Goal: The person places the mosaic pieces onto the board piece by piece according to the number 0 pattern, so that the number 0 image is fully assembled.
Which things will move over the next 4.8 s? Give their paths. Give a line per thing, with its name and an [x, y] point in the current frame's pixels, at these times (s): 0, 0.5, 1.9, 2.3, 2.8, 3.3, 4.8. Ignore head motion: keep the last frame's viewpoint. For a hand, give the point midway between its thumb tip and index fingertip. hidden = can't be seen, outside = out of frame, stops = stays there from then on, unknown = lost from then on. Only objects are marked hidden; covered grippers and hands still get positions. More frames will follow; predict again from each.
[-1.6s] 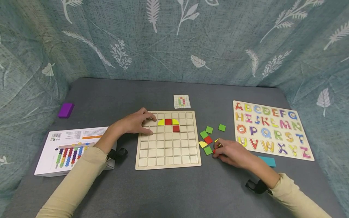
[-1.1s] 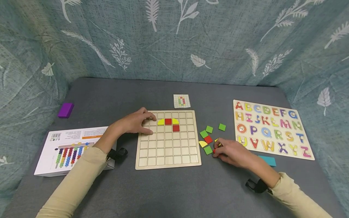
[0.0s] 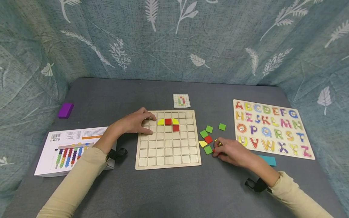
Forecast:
right hand: [208, 155] [208, 155] [208, 155] [207, 155] [207, 154] [193, 143] [168, 138]

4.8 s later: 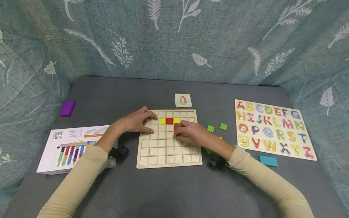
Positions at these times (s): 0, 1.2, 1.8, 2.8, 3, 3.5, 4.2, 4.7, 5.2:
right hand: [169, 137] [169, 138] [172, 140] [202, 140] [201, 139] stops

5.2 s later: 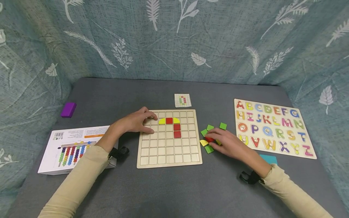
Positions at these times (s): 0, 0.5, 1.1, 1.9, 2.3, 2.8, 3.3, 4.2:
red square tile: [209, 139] [209, 138] [211, 140] [211, 141] [212, 141] [212, 142] [203, 138] [180, 142]
right hand: [199, 140] [200, 144] [203, 145] [203, 144] [202, 144] [201, 143] [191, 141] [170, 144]

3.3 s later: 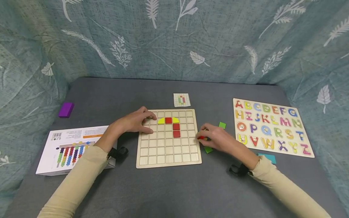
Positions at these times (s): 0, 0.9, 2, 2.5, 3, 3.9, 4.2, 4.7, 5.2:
red square tile: [202, 137] [179, 141] stops
right hand: [190, 140] [169, 143] [170, 141] [172, 142] [176, 146] [211, 137] stops

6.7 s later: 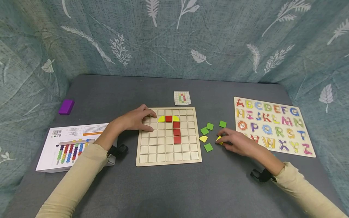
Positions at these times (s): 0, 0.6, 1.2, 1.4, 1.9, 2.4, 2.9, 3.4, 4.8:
yellow quarter-circle tile: [220, 140] [219, 142] [218, 139] [212, 139] [178, 150] [176, 150] hidden hidden [177, 148]
right hand: [211, 143] [209, 143] [207, 141] [202, 141] [172, 150] [169, 150] [169, 149] [169, 148] [175, 147]

